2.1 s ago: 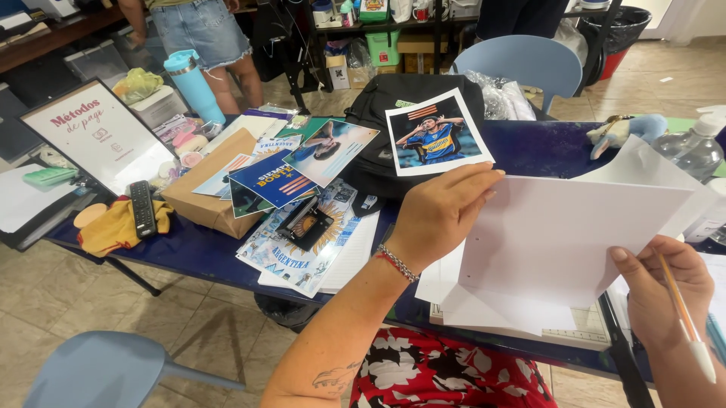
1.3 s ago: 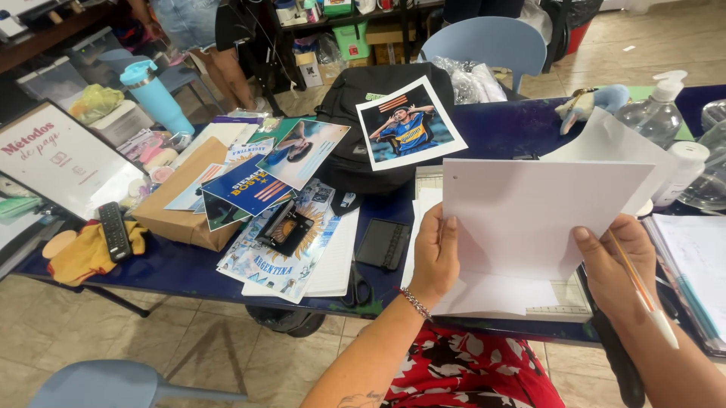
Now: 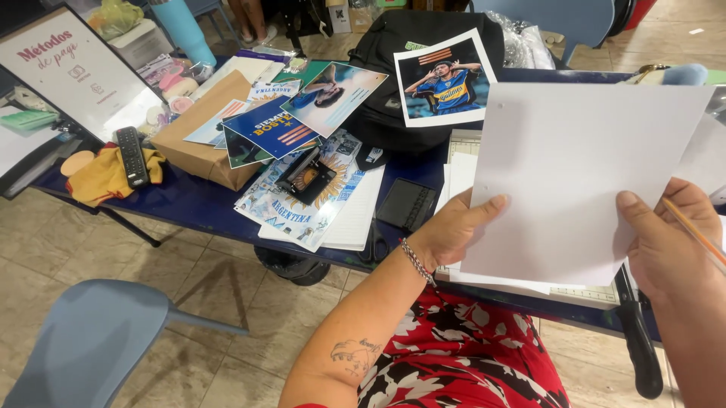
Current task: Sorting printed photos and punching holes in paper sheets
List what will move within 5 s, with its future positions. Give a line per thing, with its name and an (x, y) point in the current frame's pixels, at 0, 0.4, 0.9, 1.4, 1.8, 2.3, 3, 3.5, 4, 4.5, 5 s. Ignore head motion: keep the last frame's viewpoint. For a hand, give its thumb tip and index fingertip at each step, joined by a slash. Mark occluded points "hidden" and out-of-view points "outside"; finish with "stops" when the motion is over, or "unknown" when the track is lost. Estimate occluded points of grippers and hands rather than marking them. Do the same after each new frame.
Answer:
orange pen with white cap: (701, 238) (699, 241) (570, 333) (572, 336) (568, 335) (567, 334) (603, 306) (602, 304) (603, 303) (562, 351) (555, 349)
white hole-punched paper sheets: (573, 181) (589, 205) (585, 222) (589, 222) (585, 223) (584, 221) (589, 228) (595, 228) (598, 228) (491, 182) (488, 182)
left hand: (502, 197)/(516, 192) (511, 234)/(471, 249) (514, 260)/(507, 288) (516, 271)/(524, 287) (513, 270)/(526, 286) (513, 270)/(530, 282) (513, 275)/(522, 284) (516, 275)/(520, 286) (518, 275)/(515, 291) (452, 218)/(467, 219) (454, 222)/(468, 232)
right hand: (625, 195)/(645, 177) (645, 220)/(679, 193) (518, 283)/(527, 280) (512, 281)/(516, 283) (508, 280)/(512, 282) (508, 279)/(509, 282) (527, 238)/(543, 237) (528, 233)/(542, 234) (530, 233)/(543, 232) (491, 306)/(499, 303) (486, 305)/(491, 302)

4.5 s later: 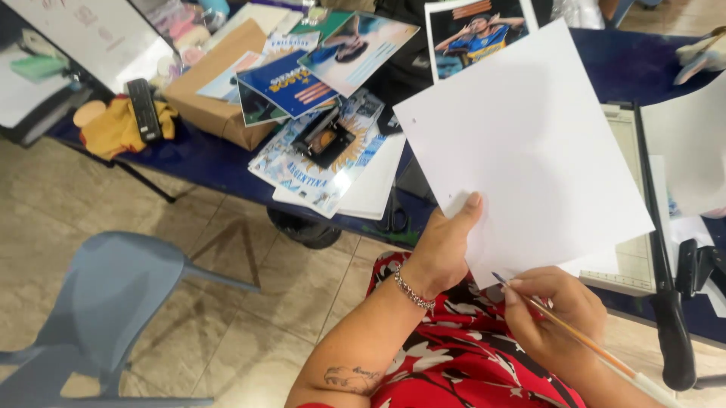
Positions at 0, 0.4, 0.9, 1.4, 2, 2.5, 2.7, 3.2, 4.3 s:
orange pen with white cap: (584, 341) (575, 338) (575, 340) outside outside (723, 221) (720, 203) (702, 223) outside
white hole-punched paper sheets: (524, 156) (521, 156) (522, 155) (570, 192) (596, 203) (595, 191) (600, 179) (595, 185) (638, 143)
plain white paper sheet: hidden hidden hidden hidden hidden hidden (402, 114) (359, 115) hidden
left hand: (477, 193)/(492, 196) (478, 199)/(492, 209) (479, 199)/(489, 215) (504, 223)/(517, 213) (494, 211)/(489, 231) (464, 194)/(458, 217) (359, 163)/(375, 162) (312, 170)/(326, 178) (519, 164)/(527, 158)
right hand: (511, 290)/(520, 287) (504, 287)/(510, 284) (504, 288)/(509, 284) (650, 220)/(681, 193) (657, 230)/(693, 214) (670, 214)/(708, 201) (670, 190)/(708, 184) (668, 177)/(695, 174) (707, 170)/outside

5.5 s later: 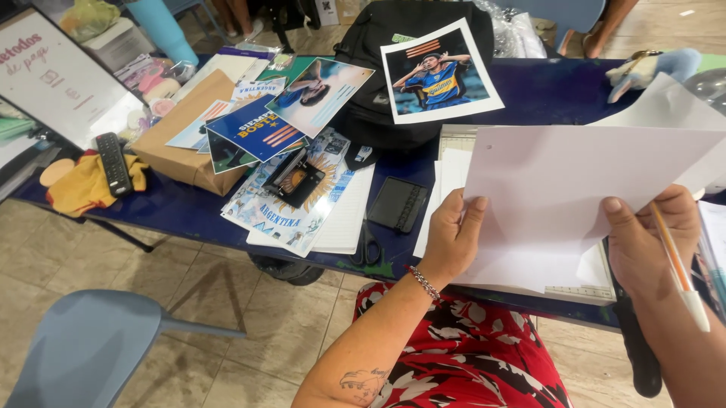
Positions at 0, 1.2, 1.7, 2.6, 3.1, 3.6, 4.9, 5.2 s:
orange pen with white cap: (679, 267) (721, 259) (681, 250) (679, 255) (674, 276) hidden (575, 331) (574, 332)
white hole-punched paper sheets: (573, 187) (584, 219) (564, 187) (561, 215) (549, 239) (540, 246) (575, 264) (574, 265)
left hand: (482, 202)/(472, 222) (472, 231)/(488, 231) (479, 197)/(465, 219) (476, 215)/(491, 205) (465, 212)/(482, 193) (479, 235)/(492, 245) (494, 262)/(509, 262) (493, 262)/(509, 259)
right hand: (611, 204)/(645, 194) (677, 244)/(669, 202) (608, 195)/(640, 189) (612, 219)/(645, 199) (602, 236)/(639, 219) unknown

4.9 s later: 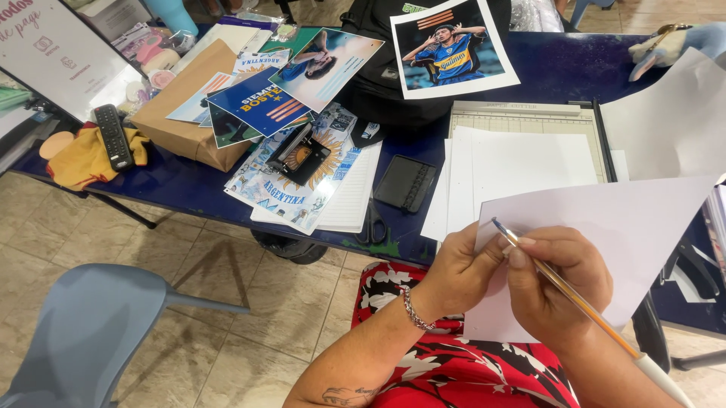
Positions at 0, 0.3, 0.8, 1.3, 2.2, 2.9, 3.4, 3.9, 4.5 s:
orange pen with white cap: (588, 311) (587, 311) (535, 342) (531, 342) (688, 308) (676, 254) (671, 329) (534, 354) (534, 353)
white hole-punched paper sheets: (590, 244) (589, 244) (535, 222) (536, 220) (529, 224) (560, 200) (546, 195) (527, 176) (528, 179)
left hand: (506, 241)/(521, 241) (505, 241)/(520, 238) (465, 205)/(483, 203) (470, 207)/(474, 230) (441, 199)/(458, 177) (475, 235)/(490, 230) (479, 237)/(486, 262) (472, 227)/(474, 256) (477, 230)/(457, 262)
right hand: (523, 247)/(530, 248) (519, 246)/(528, 247) (485, 286)/(494, 286) (480, 281)/(484, 283) (646, 238)/(648, 200) (628, 229)/(646, 222) (665, 236)/(667, 229) (477, 304)/(485, 298) (478, 300)/(485, 298)

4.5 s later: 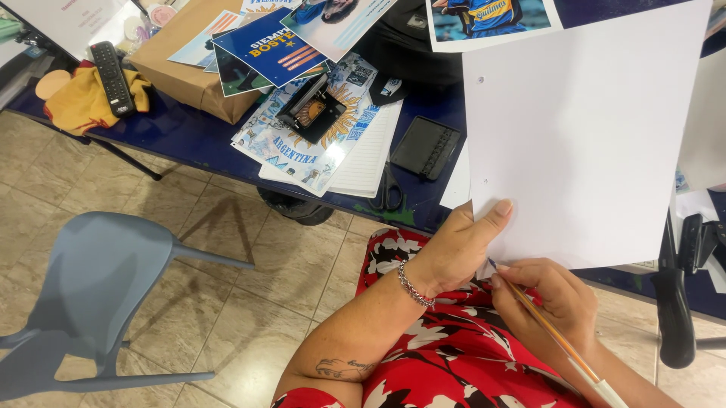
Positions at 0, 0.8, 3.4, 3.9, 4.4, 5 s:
orange pen with white cap: (556, 334) outside hidden hidden hidden outside
white hole-punched paper sheets: (579, 147) (481, 102) (375, 158) (364, 155) stops
left hand: (509, 202)/(483, 235) (436, 161)/(462, 162) (324, 152)/(320, 135) (389, 203)/(385, 179) (422, 215)/(421, 187) (473, 241)/(475, 206)
right hand: (499, 276)/(508, 275) (717, 231)/(704, 210) unknown

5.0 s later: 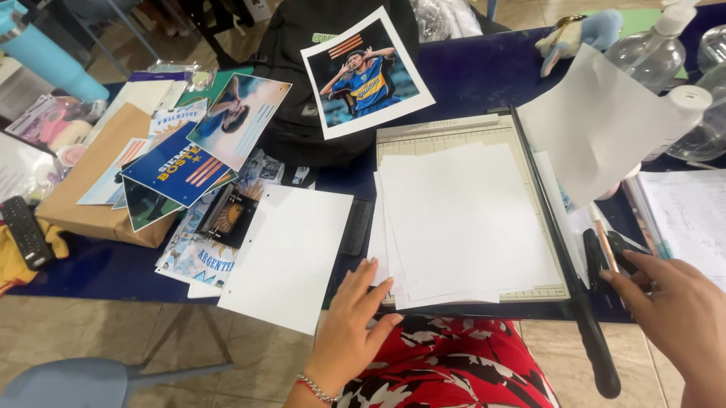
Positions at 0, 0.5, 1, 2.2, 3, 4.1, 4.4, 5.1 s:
orange pen with white cap: (605, 244) (620, 242) (647, 225) (640, 270) stops
plain white paper sheet: (459, 224) (459, 224) (459, 224) (455, 221) (377, 228) (390, 252) (396, 256) (387, 259)
black handheld hole punch: (607, 255) (607, 255) (607, 255) (661, 260) (534, 320) (493, 335) (496, 331) (485, 332)
left hand: (398, 316)/(392, 279) (414, 315)/(410, 281) (407, 318)/(405, 289) (403, 201)/(387, 165) (331, 304)/(316, 260) (344, 327)/(331, 292) (346, 331)/(334, 296) (338, 333)/(326, 294)
right hand: (609, 276)/(629, 254) (620, 285)/(631, 257) (640, 250)/(653, 229) (667, 262)/(642, 245) (536, 338)/(512, 284) (492, 360)/(477, 323) (495, 359)/(481, 322) (485, 358)/(475, 325)

